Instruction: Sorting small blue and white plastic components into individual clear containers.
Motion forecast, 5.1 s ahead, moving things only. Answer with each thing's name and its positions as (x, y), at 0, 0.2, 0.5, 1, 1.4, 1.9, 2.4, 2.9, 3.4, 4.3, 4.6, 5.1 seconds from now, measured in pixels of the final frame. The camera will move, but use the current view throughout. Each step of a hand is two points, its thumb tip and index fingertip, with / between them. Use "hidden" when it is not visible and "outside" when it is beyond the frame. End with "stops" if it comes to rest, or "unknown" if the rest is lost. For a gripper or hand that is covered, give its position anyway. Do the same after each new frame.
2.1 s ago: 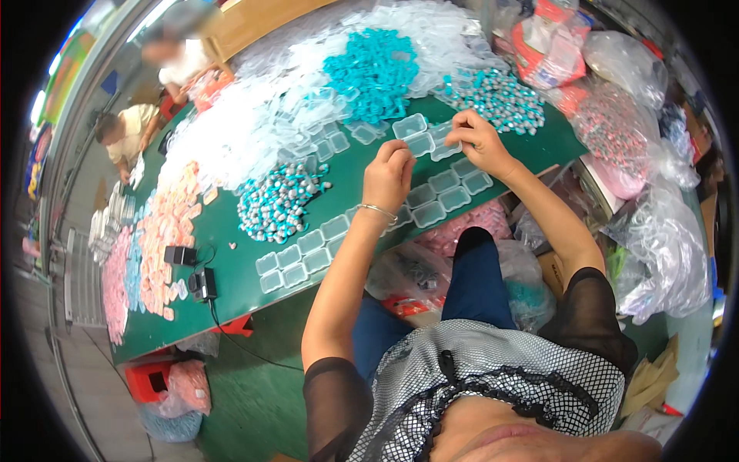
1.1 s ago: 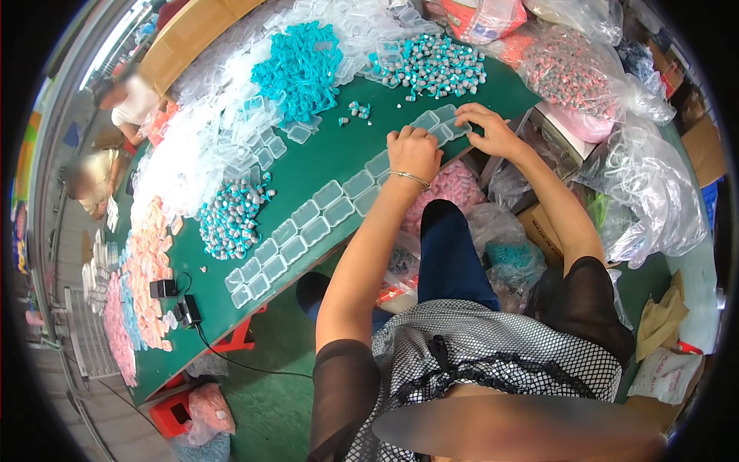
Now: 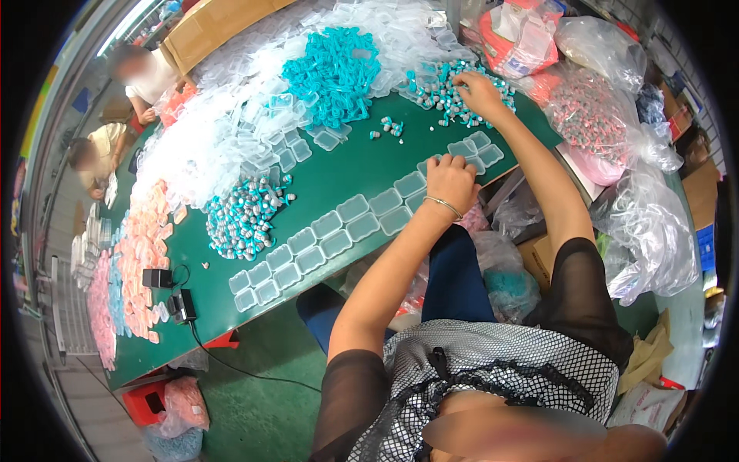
bunch of teal cords: hidden hidden hidden hidden hidden (350, 106) (340, 130) (339, 153) (362, 152) (383, 164) (382, 166) (382, 170)
coiled teal cord: hidden hidden hidden hidden hidden hidden hidden hidden (369, 141) (486, 154) stops
left hand: (475, 188)/(470, 175) (471, 187)/(468, 169) (417, 177)/(414, 165) (387, 176)/(383, 166) (350, 121)/(345, 118) (327, 153)/(325, 145) (330, 127)/(330, 132) (319, 140)/(334, 133) (348, 134)/(348, 132) (377, 135)/(379, 132) unknown
right hand: (458, 91)/(454, 85) (453, 77)/(444, 68) (455, 72)/(449, 65) (419, 78)/(420, 70) (359, 95)/(363, 83) (351, 105)/(351, 85) (335, 137)/(335, 123) (341, 152)/(328, 140) (375, 137)/(369, 130) (491, 154)/(489, 145) (490, 153)/(489, 145) (495, 147)/(489, 145)

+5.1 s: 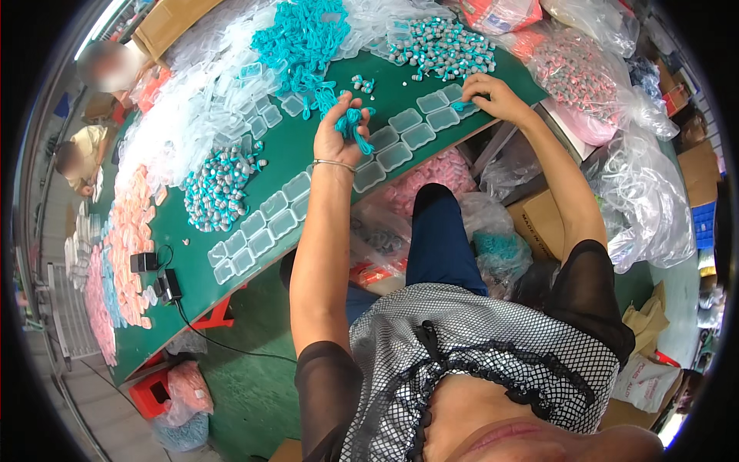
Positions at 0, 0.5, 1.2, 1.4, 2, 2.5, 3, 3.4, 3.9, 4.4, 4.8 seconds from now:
bunch of teal cords: (352, 127) (355, 127) (351, 125) (357, 122) (359, 130) (363, 122) (354, 123) (347, 122) (337, 133) (338, 140) (336, 142)
coiled teal cord: hidden hidden hidden (375, 105) (439, 114) (435, 117) hidden hidden hidden hidden hidden
coiled teal cord: hidden hidden hidden hidden hidden hidden (404, 117) (411, 134) hidden hidden hidden
coiled teal cord: hidden hidden hidden hidden hidden hidden (381, 135) (390, 133) (389, 131) (392, 131) (394, 148)
left hand: (344, 97)/(347, 94) (344, 99)/(348, 94) (340, 98)/(347, 93) (347, 95)/(356, 88) (354, 100)/(361, 93) (356, 95)/(361, 90) (339, 100)/(343, 99) (334, 102)/(336, 99) (327, 111)/(330, 106) (330, 120)/(333, 115) (324, 120)/(328, 119)
right hand: (475, 101)/(467, 98) (473, 104)/(468, 96) (447, 93)/(441, 85) (387, 103)/(379, 94) (452, 110)/(448, 104) (440, 109)/(438, 101) (418, 122)/(413, 113) (427, 133)/(422, 126) (396, 137)/(394, 127) (397, 135)/(394, 125) (407, 146)/(401, 138)

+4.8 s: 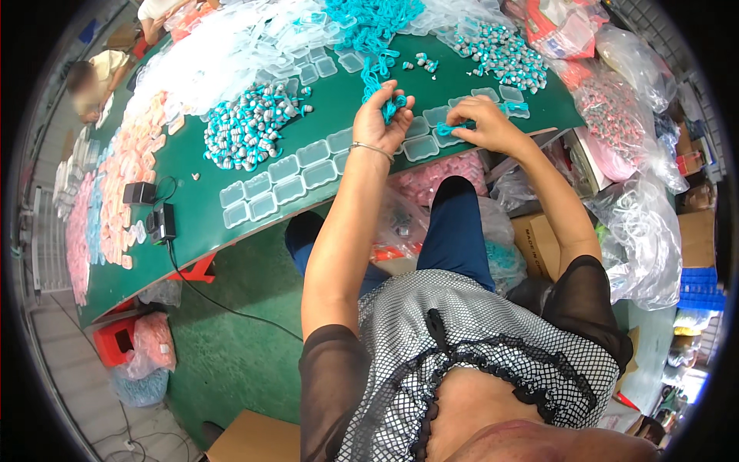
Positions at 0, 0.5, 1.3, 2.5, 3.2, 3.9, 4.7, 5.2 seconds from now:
bunch of teal cords: (393, 107) (395, 111) (392, 126) (364, 122) (353, 125) (333, 124) (333, 134) (329, 141)
coiled teal cord: hidden hidden (379, 94) (419, 143) hidden hidden hidden hidden
coiled teal cord: hidden hidden hidden hidden (345, 122) (380, 142) (378, 139) hidden
left hand: (388, 83)/(390, 84) (392, 87)/(397, 86) (399, 105)/(401, 102) (356, 98)/(365, 96) (328, 102)/(347, 96) (309, 106)/(323, 101) (315, 112)/(328, 108) (315, 115)/(332, 107)
right hand: (458, 132)/(455, 122) (452, 133)/(447, 121) (387, 97)/(383, 98) (422, 138)/(417, 129) (367, 136)/(355, 131) (397, 139)/(392, 131) (391, 138)/(389, 129) (346, 136)/(334, 123)

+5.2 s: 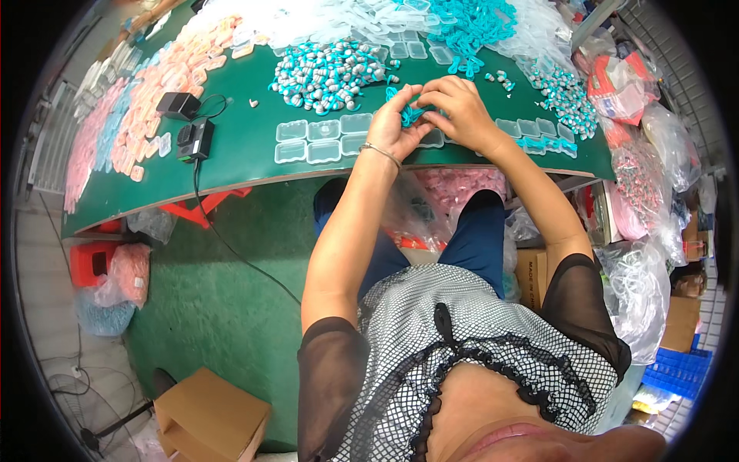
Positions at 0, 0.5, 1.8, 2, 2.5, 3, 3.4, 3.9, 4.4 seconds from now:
bunch of teal cords: (409, 114) (379, 116) (350, 121) (347, 126) (348, 125) (306, 138) (313, 136) hidden hidden
coiled teal cord: (417, 112) (422, 132) hidden hidden hidden hidden (430, 130) stops
coiled teal cord: hidden hidden hidden hidden (348, 110) (351, 134) (351, 140) hidden hidden
coiled teal cord: hidden hidden hidden hidden hidden hidden hidden (312, 125) (321, 144)
left hand: (407, 86)/(421, 85) (383, 90)/(388, 92) (342, 101)/(348, 91) (342, 106)/(348, 95) (337, 102)/(345, 89) (287, 115)/(291, 105) (293, 120)/(301, 105) (284, 119)/(284, 102) (323, 162)/(304, 127)
right hand: (429, 115)/(423, 100) (433, 135)/(433, 126) (403, 133)/(397, 122) (398, 134)/(395, 123) (357, 119)/(356, 107) (370, 134)/(361, 129) (367, 140)/(361, 135) (325, 129)/(321, 115) (336, 149)/(333, 142)

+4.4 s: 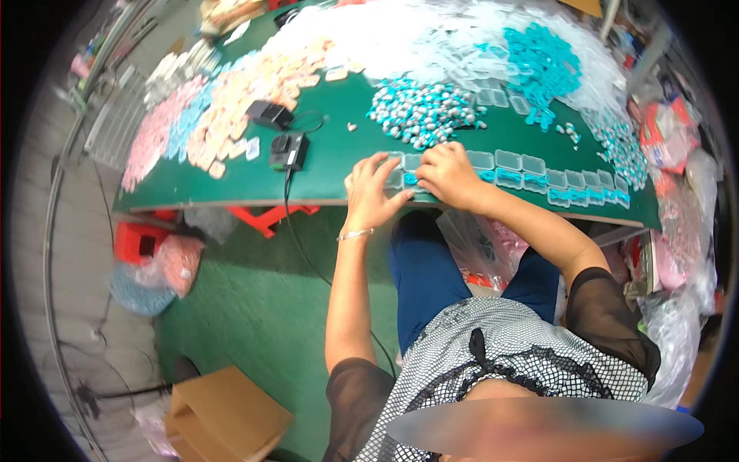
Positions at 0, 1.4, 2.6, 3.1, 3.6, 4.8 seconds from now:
coiled teal cord: hidden (511, 119) (374, 180) (380, 181) stops
teal and white earplug: hidden hidden hidden hidden (358, 122) (362, 156)
left hand: (409, 196)/(395, 161) (389, 191)/(373, 150) (384, 196)/(371, 153) (378, 133)/(370, 121) (366, 125)/(360, 122) (364, 163)/(357, 156)
right hand: (422, 185)/(420, 178) (524, 122)/(520, 117) (387, 175)/(382, 174) (490, 169)/(488, 165) (598, 154)/(596, 150) (555, 133)/(555, 127)

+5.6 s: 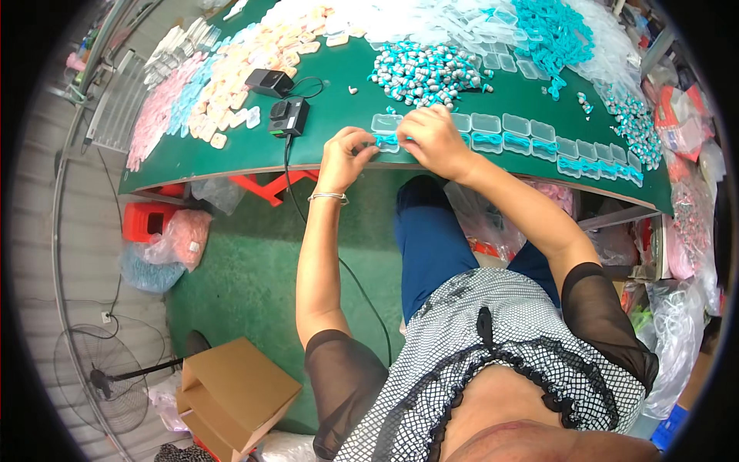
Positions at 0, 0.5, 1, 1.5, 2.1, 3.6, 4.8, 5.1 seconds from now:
coiled teal cord: (457, 139) (457, 139) (457, 139) (457, 139) (457, 139) hidden hidden (461, 123)
left hand: (375, 149)/(372, 139) (374, 149)/(372, 141) (390, 110)/(386, 101) (394, 101)/(386, 100) (380, 113)/(385, 101) (412, 149)/(414, 141) (391, 107)/(395, 99) (395, 107)/(396, 100)
right hand: (406, 142)/(405, 139) (392, 147)/(389, 142) (437, 138)/(434, 133) (578, 110)/(575, 110) (579, 109)/(582, 107) (431, 148)/(431, 143) (461, 131)/(457, 125) (464, 119)/(458, 113)

